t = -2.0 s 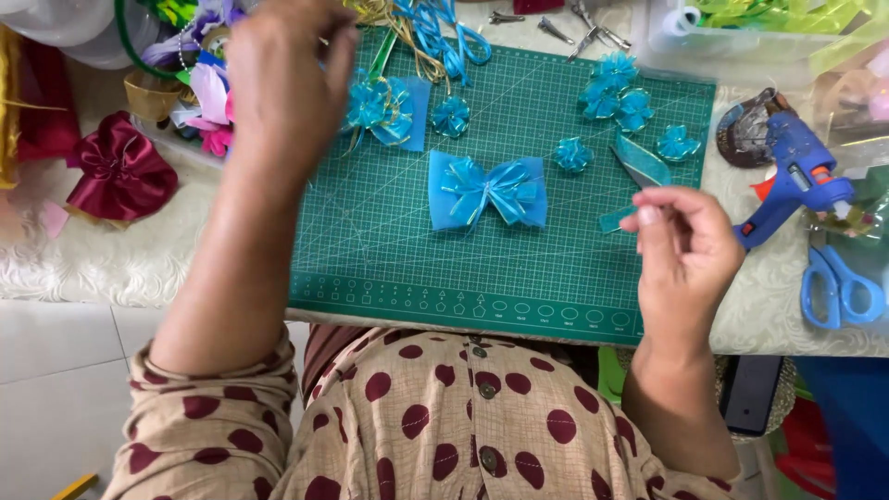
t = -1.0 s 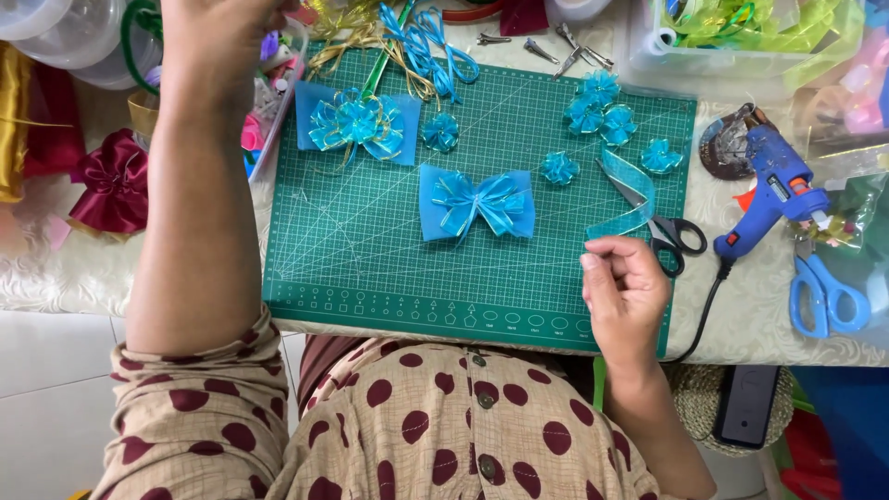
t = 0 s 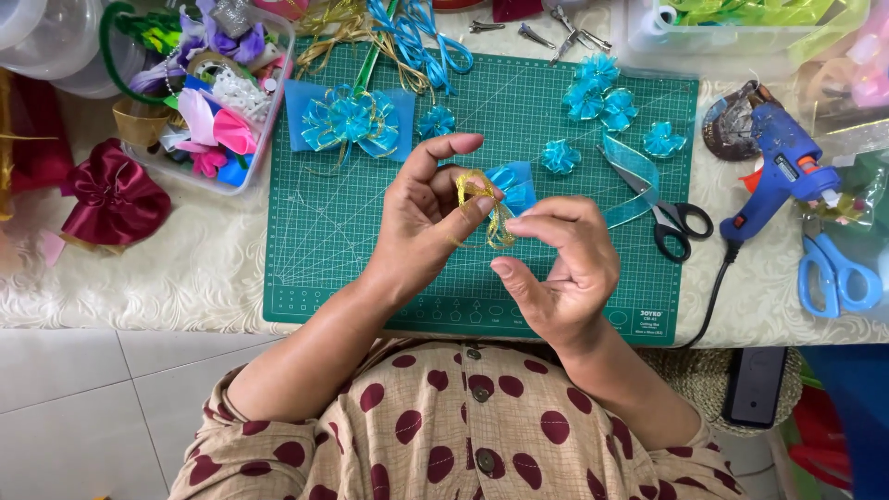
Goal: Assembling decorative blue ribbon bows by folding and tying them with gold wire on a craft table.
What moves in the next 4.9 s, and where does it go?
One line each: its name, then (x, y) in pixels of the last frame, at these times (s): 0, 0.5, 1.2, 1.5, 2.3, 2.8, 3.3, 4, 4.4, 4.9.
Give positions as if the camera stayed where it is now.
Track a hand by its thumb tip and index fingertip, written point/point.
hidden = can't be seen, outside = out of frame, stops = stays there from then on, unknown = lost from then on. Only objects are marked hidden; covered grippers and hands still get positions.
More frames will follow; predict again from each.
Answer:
thin gold ribbon bow: (485, 203) (484, 204) (495, 231) (495, 235) (499, 224) (495, 226) (501, 216) stops
left hand: (488, 202)/(476, 142) (488, 206)/(476, 144) (495, 235)/(479, 164) (495, 239)/(482, 168) (494, 227)/(470, 152) (490, 226)/(479, 151) (499, 221)/(491, 202) (485, 230)/(493, 229) (485, 231)/(489, 228) (487, 211)/(487, 203)
right hand: (493, 258)/(511, 226) (510, 242)/(501, 236) (530, 208)/(530, 204) (508, 224)/(515, 198) (531, 224)/(532, 206) (499, 226)/(504, 227) (498, 217)/(502, 226) (509, 218)/(502, 225) (510, 219)/(503, 229) (496, 231)/(490, 238)

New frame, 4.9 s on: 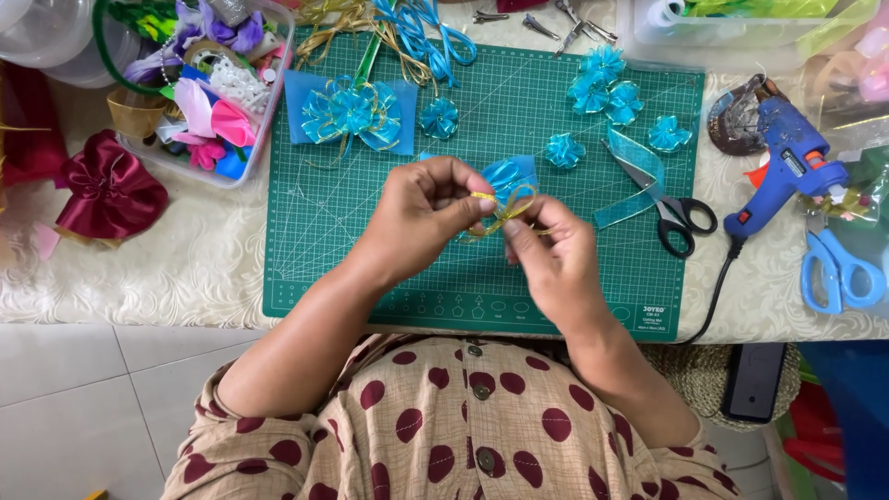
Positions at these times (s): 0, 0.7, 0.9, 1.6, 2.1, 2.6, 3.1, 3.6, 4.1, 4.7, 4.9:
thin gold ribbon bow: (506, 211) (523, 198) (508, 198) (506, 216) (516, 221) (500, 226) (487, 254) (465, 214) (412, 187) (432, 184) (453, 181)
blue hot glue gun: (790, 156) (790, 156) (790, 156) (790, 156) (790, 156) (790, 156) (790, 156) (793, 156) (819, 188) (573, 211) (560, 211)
left hand: (491, 205)/(491, 197) (522, 228)/(512, 179) (517, 211)/(518, 200) (507, 229)/(501, 226) (506, 226)/(506, 221) (499, 233)/(490, 214) (473, 246)/(480, 240) (452, 212)/(445, 210) (400, 187)/(391, 184) (420, 181)/(413, 178) (441, 178)/(435, 178)
right hand: (500, 226)/(493, 233) (518, 204)/(515, 214) (505, 209)/(498, 216) (532, 202)/(534, 205) (554, 204)/(551, 208) (513, 228)/(533, 204) (505, 262)/(509, 242) (761, 213)/(825, 201) (789, 212)/(784, 185) (576, 236)/(579, 260) (568, 235)/(573, 248)

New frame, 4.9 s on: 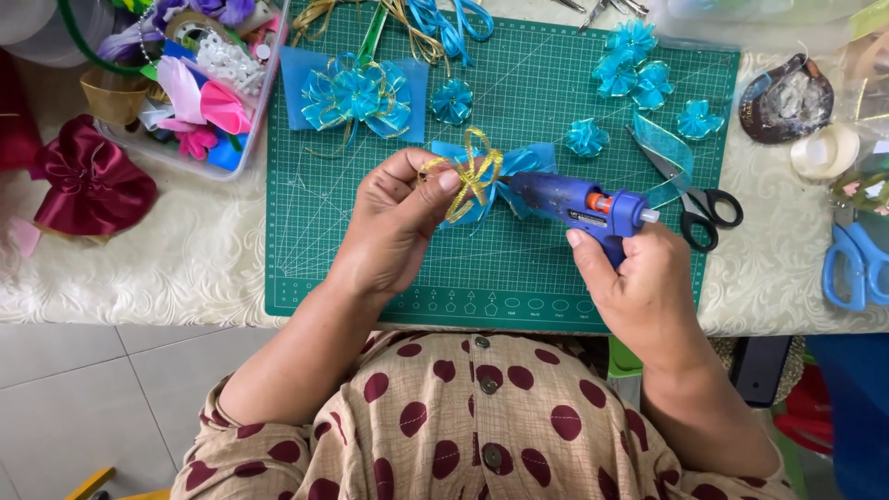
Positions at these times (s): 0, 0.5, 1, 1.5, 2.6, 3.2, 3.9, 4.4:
thin gold ribbon bow: (469, 178) (482, 185) (485, 187) (489, 191) (509, 185) (513, 173) (500, 170) (496, 172)
blue hot glue gun: (581, 207) (579, 208) (579, 208) (581, 217) (832, 146) stops
left hand: (457, 175)/(449, 174) (470, 182)/(459, 182) (474, 186)/(464, 184) (478, 190)/(468, 186) (496, 180)/(486, 184) (509, 172)/(499, 177) (484, 173)/(484, 161) (481, 177)/(483, 160)
right hand: (589, 232)/(593, 245) (585, 233)/(592, 250) (582, 231)/(589, 249) (587, 242)/(594, 262) (771, 204)/(809, 196) (522, 172)/(538, 160) (509, 172)/(519, 159) (503, 174)/(516, 163)

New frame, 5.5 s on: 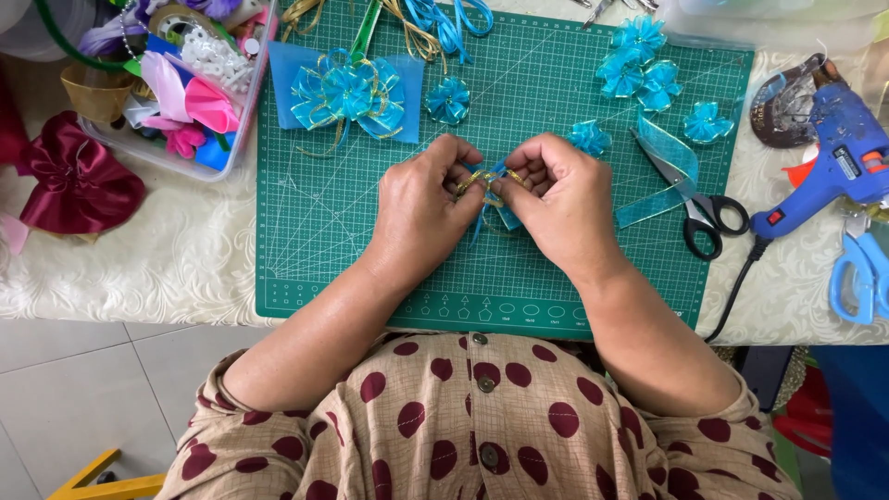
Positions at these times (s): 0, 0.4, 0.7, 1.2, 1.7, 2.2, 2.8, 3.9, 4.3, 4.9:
thin gold ribbon bow: (488, 178) (487, 180) (488, 180) (489, 181) (504, 196) (491, 200) (502, 217) (529, 237) stops
large blue ribbon bow: (490, 192) (490, 192) (491, 193) (491, 194) (500, 194) (491, 200) (503, 212) (532, 252) stops
small blue ribbon flower: (447, 101) (447, 101) (447, 101) (447, 101) (447, 101) (447, 101) (447, 101) (447, 101) (439, 98) (496, 129)
left hand: (476, 185)/(477, 164) (477, 187)/(476, 165) (476, 185)/(476, 165) (476, 184)/(475, 165) (481, 188)/(469, 155) (448, 183)/(433, 153) (440, 197)/(425, 136) (395, 120)/(391, 108) (434, 102)/(416, 71) (477, 132)/(459, 136)
right hand: (497, 179)/(508, 167) (495, 181)/(506, 169) (496, 177)/(507, 166) (498, 178)/(507, 164) (623, 131)/(616, 124) (533, 207)/(510, 202) (671, 174)/(656, 162) unknown

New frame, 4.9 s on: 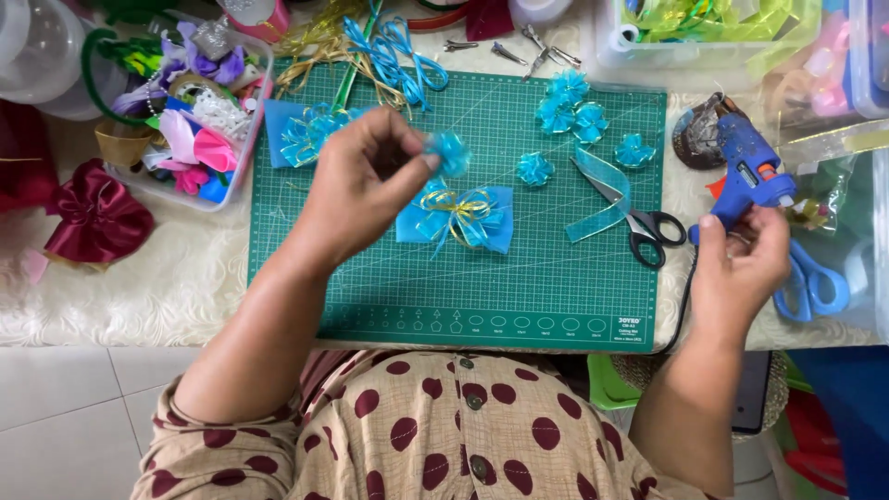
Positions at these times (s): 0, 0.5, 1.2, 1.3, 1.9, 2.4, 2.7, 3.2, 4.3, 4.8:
blue hot glue gun: (746, 167) (770, 216) (571, 264) (570, 264) (570, 263) (571, 265) (676, 222) (751, 170) (747, 176) (747, 176)
small blue ribbon flower: (446, 154) (461, 189) (472, 191) (473, 192) (473, 192) (473, 193) (453, 184) (464, 196) (483, 207) (500, 159)
left hand: (433, 159)/(418, 162) (452, 203)/(436, 200) (465, 204)/(452, 198) (465, 205)/(452, 199) (466, 206)/(453, 200) (464, 203)/(451, 200) (439, 196)/(427, 194) (446, 214)/(445, 213) (463, 220)/(469, 213) (459, 211)/(457, 208)
right hand: (714, 217)/(743, 204) (737, 237)/(725, 219) (560, 284)/(555, 282) (559, 281)/(554, 281) (556, 282)/(552, 290) (559, 282)/(554, 288) (659, 243)/(656, 238) (725, 191)/(756, 190) (499, 210)/(497, 204) (515, 174)/(512, 166)

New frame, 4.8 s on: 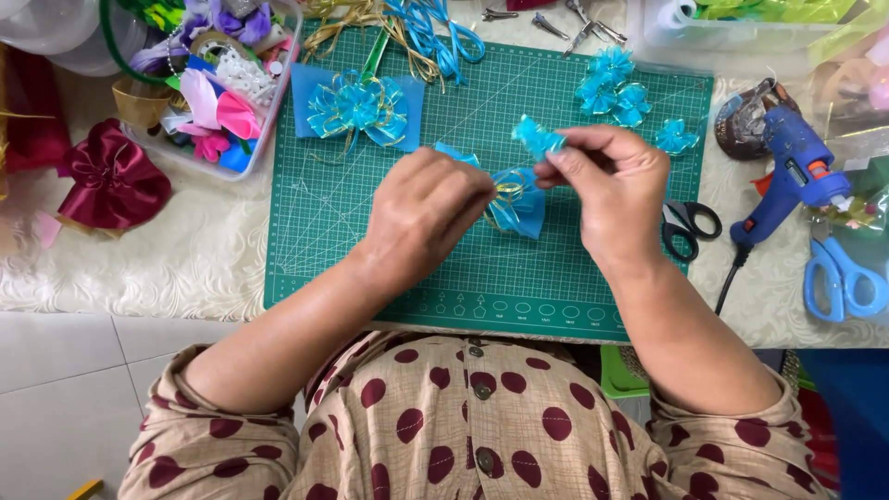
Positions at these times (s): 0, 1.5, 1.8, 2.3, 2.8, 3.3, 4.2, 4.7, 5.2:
thin gold ribbon bow: (506, 192) (506, 192) (506, 192) (466, 178) (539, 62) outside hidden hidden hidden
large blue ribbon bow: (496, 196) (480, 196) (481, 194) (486, 196) (521, 85) outside outside outside outside
small blue ribbon flower: (536, 137) (489, 189) (486, 191) (490, 191) (532, 78) outside outside outside outside
left hand: (494, 190)/(492, 187) (500, 264)/(502, 217) (469, 237)/(467, 206) (457, 189)/(443, 191) (466, 77)/(465, 82) outside outside (597, 36)/outside outside
right hand: (551, 154)/(549, 146) (506, 192)/(496, 195) (501, 196)/(495, 201) (509, 194)/(496, 203) (661, 90)/(670, 95) outside outside outside outside

